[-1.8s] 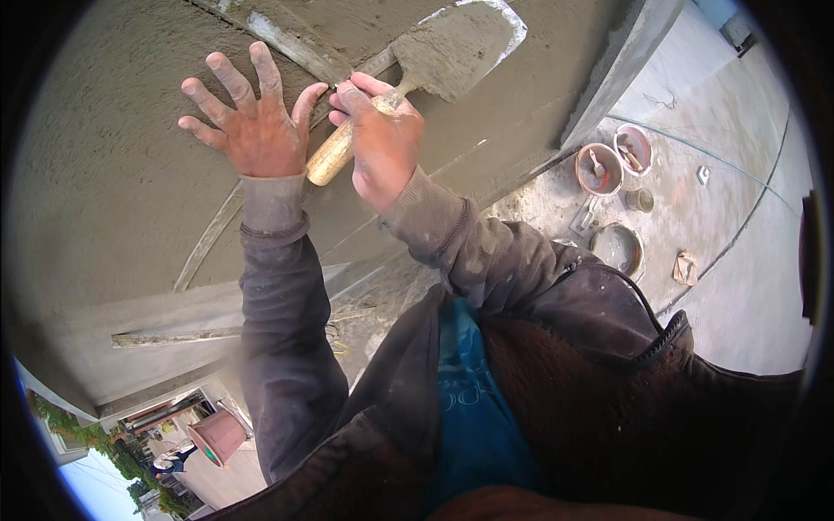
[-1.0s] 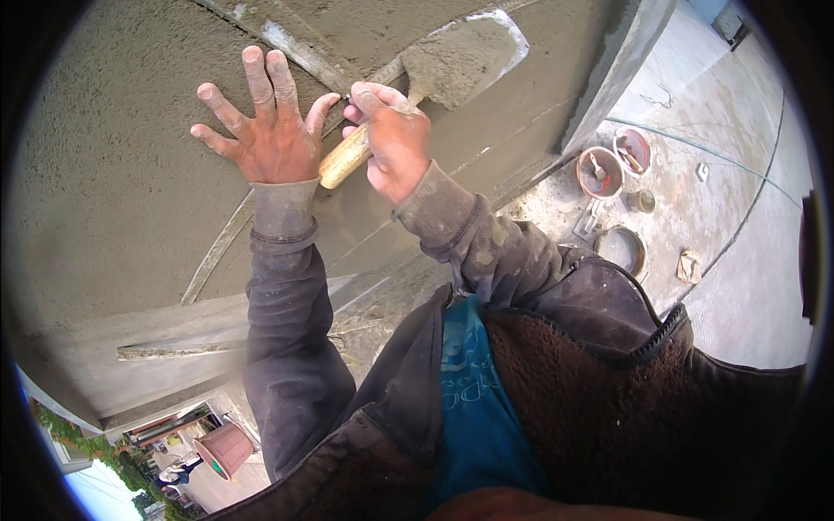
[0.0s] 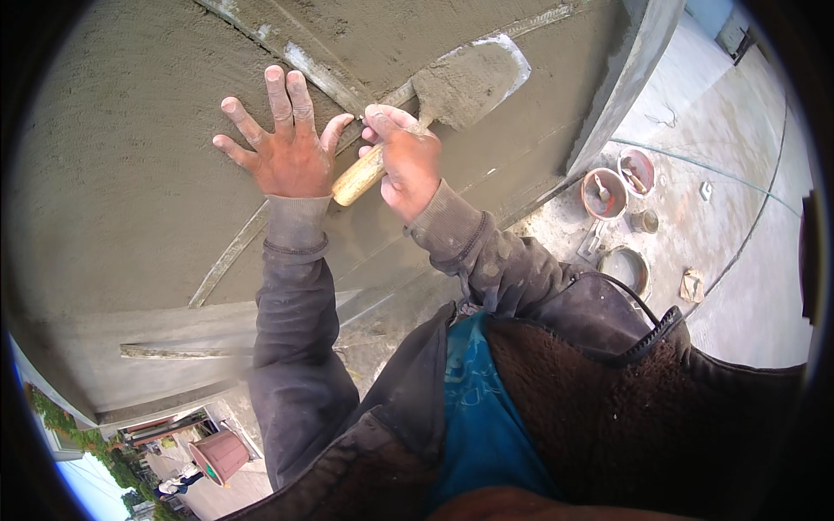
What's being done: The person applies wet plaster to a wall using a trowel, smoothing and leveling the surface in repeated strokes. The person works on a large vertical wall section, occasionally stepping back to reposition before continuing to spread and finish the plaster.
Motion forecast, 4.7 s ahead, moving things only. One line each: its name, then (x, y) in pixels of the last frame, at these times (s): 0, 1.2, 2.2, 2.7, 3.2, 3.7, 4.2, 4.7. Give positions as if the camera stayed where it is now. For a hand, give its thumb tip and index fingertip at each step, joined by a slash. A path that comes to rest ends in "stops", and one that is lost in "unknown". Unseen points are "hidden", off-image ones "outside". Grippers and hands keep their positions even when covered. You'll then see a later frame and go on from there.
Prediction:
wooden-handled steel trowel: (437, 99) outside outside (375, 24) (414, 103) (438, 136) (399, 13) (369, 1)
right hand: (370, 113)/(369, 111) (436, 99)/(452, 56) (411, 23)/outside (430, 74)/(447, 43) (463, 145)/(480, 123) (477, 171)/(489, 152) (448, 79)/(463, 43) (417, 54)/(445, 24)

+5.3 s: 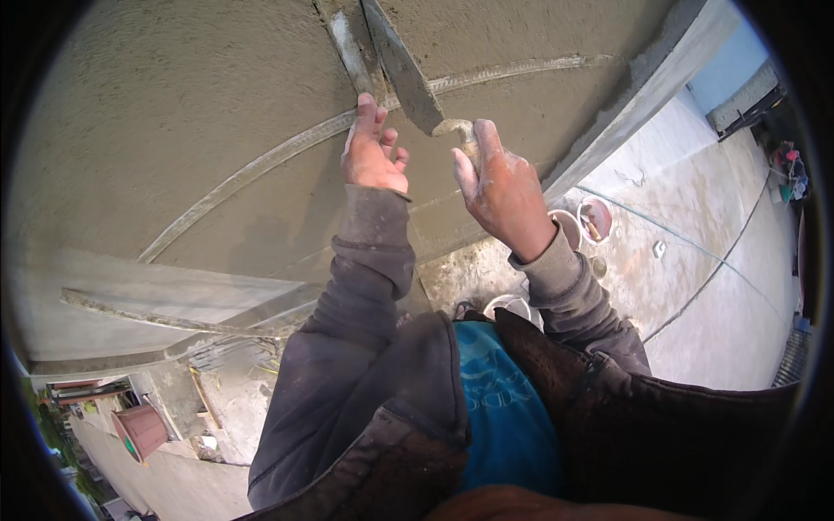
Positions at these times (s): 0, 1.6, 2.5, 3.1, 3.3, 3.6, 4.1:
wooden-handled steel trowel: (425, 112) (504, 99) (503, 63) (506, 81) (511, 68) (498, 36) (490, 35)
right hand: (458, 157)/(478, 141) (534, 152)/(542, 137) (546, 101)/(550, 83) (498, 141)/(506, 139) (470, 120)/(493, 116) (417, 77)/(459, 71) (401, 71)/(450, 65)

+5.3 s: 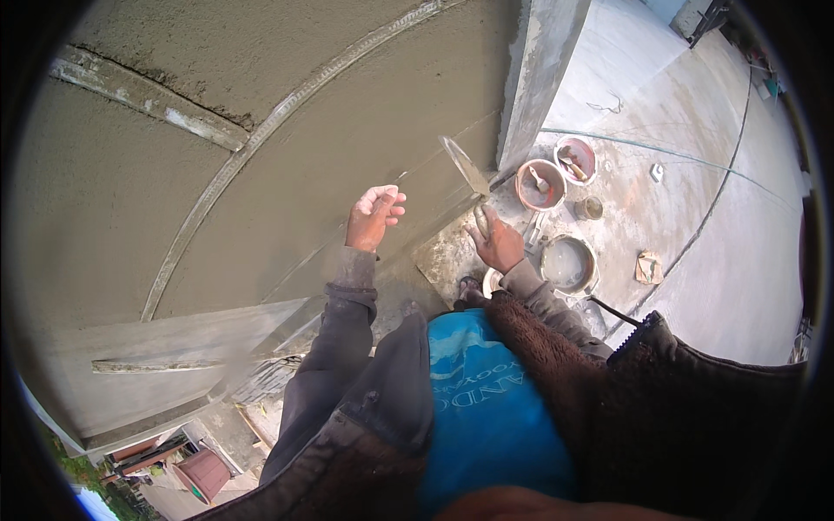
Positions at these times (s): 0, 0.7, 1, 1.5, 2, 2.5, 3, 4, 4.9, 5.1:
wooden-handled steel trowel: (473, 182) (508, 62) (527, 34) (538, 38) (457, 93) (414, 98) (497, 247) (378, 129) (320, 187) (319, 201)
left hand: (389, 187)/(394, 189) (366, 255)/(366, 256) (334, 314)/(335, 315) (339, 311)/(342, 311) (344, 306)/(346, 307) (344, 329)/(345, 335) (348, 308)/(351, 310) (328, 351)/(333, 351) (332, 350)/(336, 350) (330, 339)/(334, 338)
right hand: (471, 228)/(487, 207) (494, 80)/(478, 83) (508, 49)/(493, 58) (523, 50)/(506, 61) (456, 111)/(445, 126) (405, 140)/(409, 146) (473, 260)/(482, 260) (356, 166)/(375, 167) (307, 238)/(333, 225) (306, 246)/(333, 235)

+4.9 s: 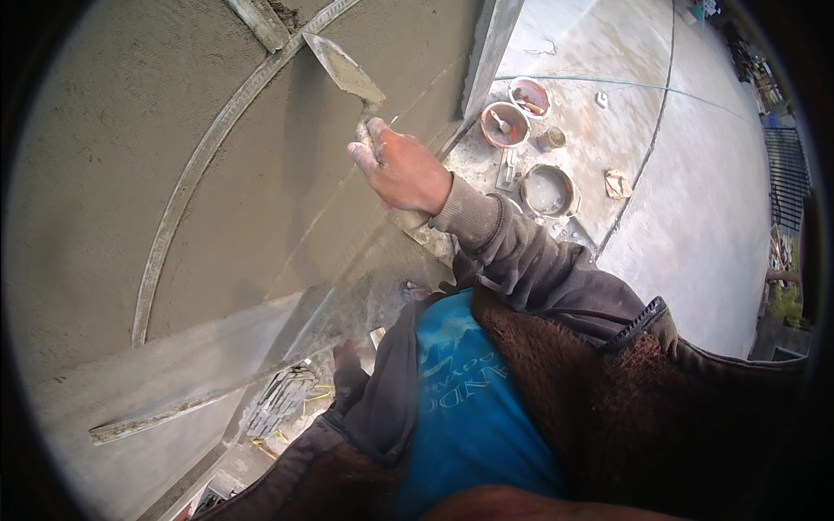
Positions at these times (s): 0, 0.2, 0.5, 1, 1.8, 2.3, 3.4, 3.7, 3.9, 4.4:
wooden-handled steel trowel: (364, 91) (371, 98) (376, 81) (366, 97) (234, 284) (368, 49) (261, 100) (194, 194) (224, 147) (208, 179)
left hand: (348, 337)/(352, 336) (342, 326)/(345, 325) (342, 328)/(344, 326) (345, 338)/(347, 335) (360, 350)/(363, 348) (397, 397)/(400, 394) (400, 405)/(401, 402) (394, 408)/(395, 403) (402, 410)/(404, 405) (390, 405)/(391, 399)
right hand: (355, 147)/(374, 137) (361, 150)/(379, 145) (348, 142)/(370, 144) (322, 173)/(342, 164) (263, 343)/(262, 314) (402, 67)/(380, 52) (289, 115)/(255, 109) (213, 214)/(183, 210) (226, 197)/(197, 186) (204, 235)/(178, 229)

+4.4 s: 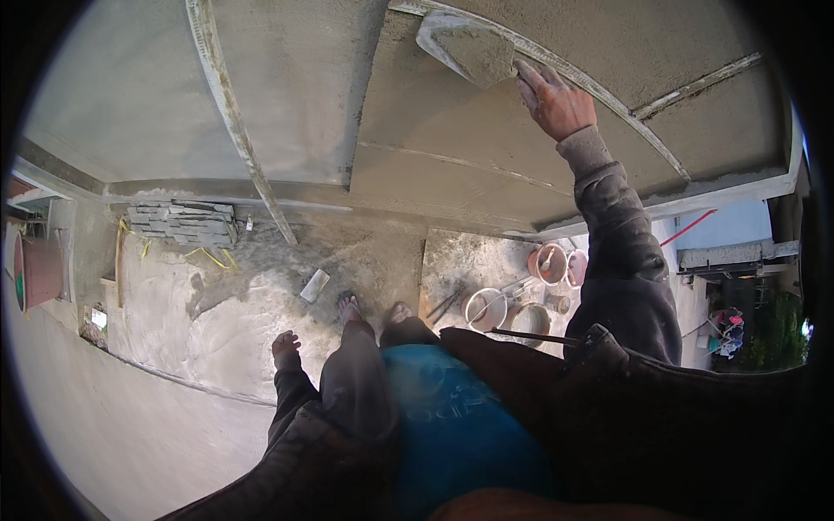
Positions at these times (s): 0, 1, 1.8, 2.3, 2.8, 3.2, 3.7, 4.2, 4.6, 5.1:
wooden-handled steel trowel: (486, 57) (469, 425) (503, 337) (526, 305) stops
left hand: (289, 334)/(291, 331) (298, 269)/(293, 268) (314, 353)/(313, 354) (392, 367)/(387, 370) (352, 435)/(348, 431) (350, 435)/(343, 426) (381, 438)/(375, 440) (476, 439)/(473, 434) (481, 415)/(475, 414) (574, 392)/(570, 391)
right hand: (512, 77)/(507, 51) (458, 418)/(456, 419) (525, 348)/(516, 346) (503, 371)/(497, 369) (502, 390)/(504, 385) (482, 442)/(487, 434) (494, 449)/(497, 443) (508, 481)/(508, 479) (543, 458)/(544, 455) (568, 463)/(565, 464)

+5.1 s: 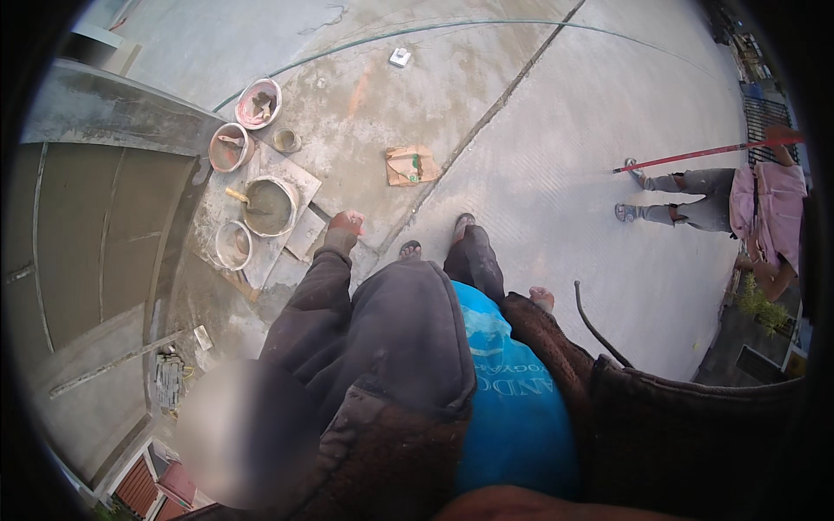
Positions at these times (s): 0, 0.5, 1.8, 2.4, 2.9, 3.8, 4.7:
left hand: (359, 219)/(360, 221) (372, 172)/(374, 179) (274, 71)/(276, 75) (173, 73)/(177, 76) (137, 85)/(142, 86) (89, 120)/(92, 120) (76, 115)/(78, 115)
right hand: (530, 284)/(531, 286) (557, 146)/(558, 140) outside outside (192, 2)/(194, 2) (137, 24)/(137, 25) (80, 58)/(81, 58)

